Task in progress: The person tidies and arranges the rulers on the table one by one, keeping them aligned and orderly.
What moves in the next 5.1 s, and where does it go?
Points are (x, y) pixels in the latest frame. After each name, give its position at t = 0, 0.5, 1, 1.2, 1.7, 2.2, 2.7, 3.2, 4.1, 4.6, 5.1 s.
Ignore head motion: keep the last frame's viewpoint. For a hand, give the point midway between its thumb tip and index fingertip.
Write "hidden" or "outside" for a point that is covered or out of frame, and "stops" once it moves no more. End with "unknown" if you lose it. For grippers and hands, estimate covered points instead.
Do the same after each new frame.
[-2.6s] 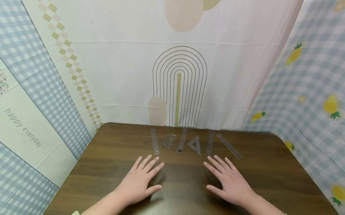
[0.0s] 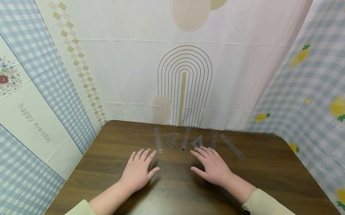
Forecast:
right hand: (192, 159) (189, 157) (186, 153) (185, 152) (182, 150) (178, 147) (176, 143) (173, 141) (164, 136) (162, 134) (160, 130)

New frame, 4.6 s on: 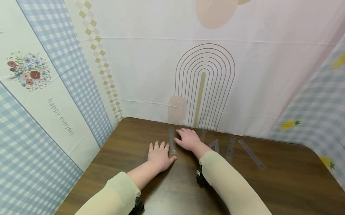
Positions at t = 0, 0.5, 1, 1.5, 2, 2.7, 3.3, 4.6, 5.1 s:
clear plastic straight ruler: (172, 142) (172, 142) (172, 142) (172, 142) (172, 142) (174, 139) (174, 137) (177, 138) (179, 144)
right hand: (177, 134) (174, 129) (173, 128) (173, 129) (173, 131) (174, 127) (173, 125) (179, 124) (183, 129)

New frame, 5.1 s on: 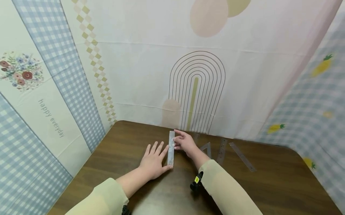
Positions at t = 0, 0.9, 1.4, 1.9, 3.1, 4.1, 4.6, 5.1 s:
clear plastic straight ruler: (171, 149) (174, 157) (173, 163) (173, 169) (172, 173) stops
right hand: (175, 134) (180, 141) (179, 147) (179, 153) (177, 158) stops

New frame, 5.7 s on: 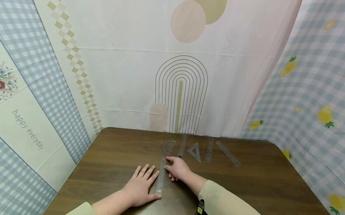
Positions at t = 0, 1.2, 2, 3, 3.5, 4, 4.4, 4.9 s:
left hand: (162, 183) (162, 182) (162, 176) (166, 171) unknown
right hand: (166, 161) (165, 162) (167, 160) (175, 161) (179, 162) (183, 164) (186, 163) (189, 161)

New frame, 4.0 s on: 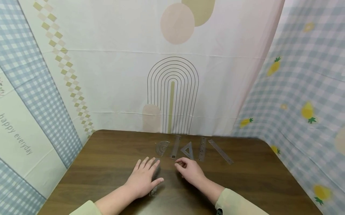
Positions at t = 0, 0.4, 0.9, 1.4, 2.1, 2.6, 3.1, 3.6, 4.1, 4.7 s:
right hand: (176, 163) (179, 162) (182, 160) (183, 156) (184, 151) (183, 149) (182, 146) (183, 143) (182, 141) (181, 139)

